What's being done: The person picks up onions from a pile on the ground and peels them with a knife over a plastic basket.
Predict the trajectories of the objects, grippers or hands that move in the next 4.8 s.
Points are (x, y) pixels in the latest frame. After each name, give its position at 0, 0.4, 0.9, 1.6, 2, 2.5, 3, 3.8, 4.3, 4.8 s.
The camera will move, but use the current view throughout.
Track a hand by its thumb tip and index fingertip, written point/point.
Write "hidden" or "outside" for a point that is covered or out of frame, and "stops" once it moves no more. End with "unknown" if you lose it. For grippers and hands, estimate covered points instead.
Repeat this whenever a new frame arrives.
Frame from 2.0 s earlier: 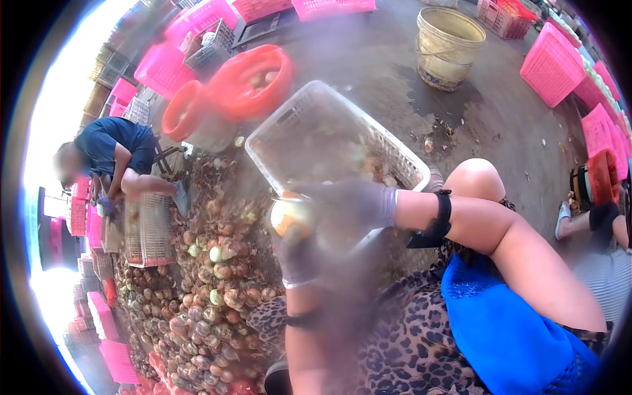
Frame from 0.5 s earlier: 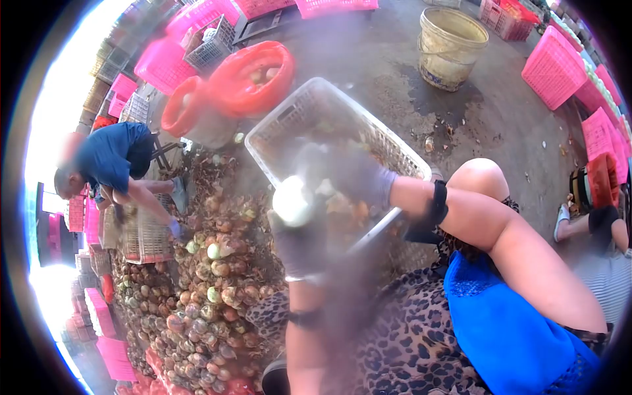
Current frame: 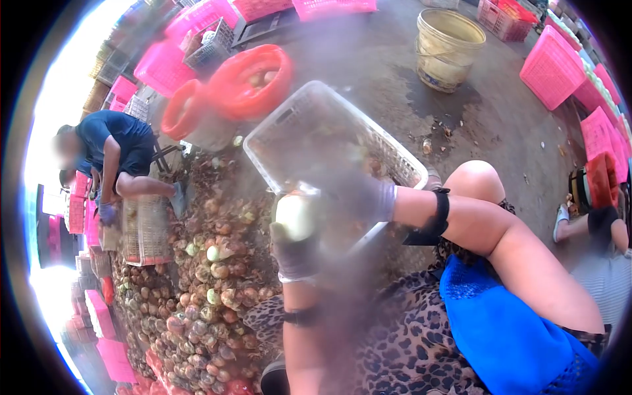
onion: (296, 214) (311, 214) (304, 202) (253, 133) hidden hidden hidden hidden hidden hidden
onion: hidden hidden hidden hidden hidden hidden (261, 208) (296, 203) (291, 204) (297, 205)
small curved knife: (311, 190) (312, 170) (313, 147) (355, 135) (356, 158) (338, 185) hidden hidden hidden (320, 203)
left hand: (269, 224)/(291, 193) (313, 240)/(299, 185) (317, 210)/(300, 181) (270, 147)/(256, 144) (207, 239)/(208, 228) (288, 233)/(279, 223) (267, 205)/(257, 197) (287, 207)/(292, 188) (296, 203)/(274, 184) (291, 208)/(283, 185)
right hand: (314, 200)/(300, 172) (322, 182)/(323, 175) (323, 197)/(321, 192) (362, 161)/(355, 140) (361, 175)/(359, 165) (343, 197)/(340, 186) (283, 214)/(289, 214) (340, 200)/(344, 191) (342, 209)/(341, 208) (347, 230)/(339, 232)

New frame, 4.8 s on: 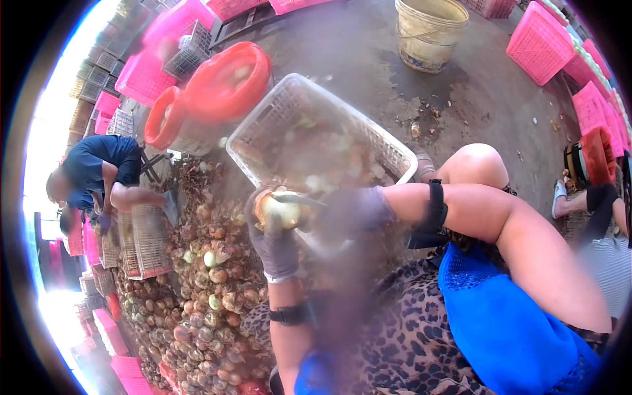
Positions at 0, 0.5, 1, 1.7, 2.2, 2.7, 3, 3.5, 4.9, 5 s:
onion: (278, 208) (290, 211) (298, 220) (289, 201) (289, 207) (298, 208) (266, 213) (259, 201) (296, 194) (293, 188)
small curved knife: (304, 201) (311, 186) (296, 156) (295, 186) (295, 205) (297, 209) (296, 202) (295, 192) hidden hidden
left hand: (271, 213)/(263, 188) (273, 211)/(289, 191) (268, 219)/(303, 201) (294, 221)/(295, 178) (279, 200)/(285, 180) (323, 208)/(295, 194) (278, 213)/(255, 200) (273, 206)/(245, 192) (275, 201)/(284, 179) (275, 197)/(278, 180)
right hand: (335, 227)/(327, 229) (308, 209)/(306, 188) (312, 195)/(311, 195) (315, 204)/(299, 177) (309, 210)/(289, 187) (321, 210)/(313, 189) (342, 185)/(330, 176) (307, 214)/(293, 187) (312, 194)/(303, 172) (310, 191)/(301, 165)

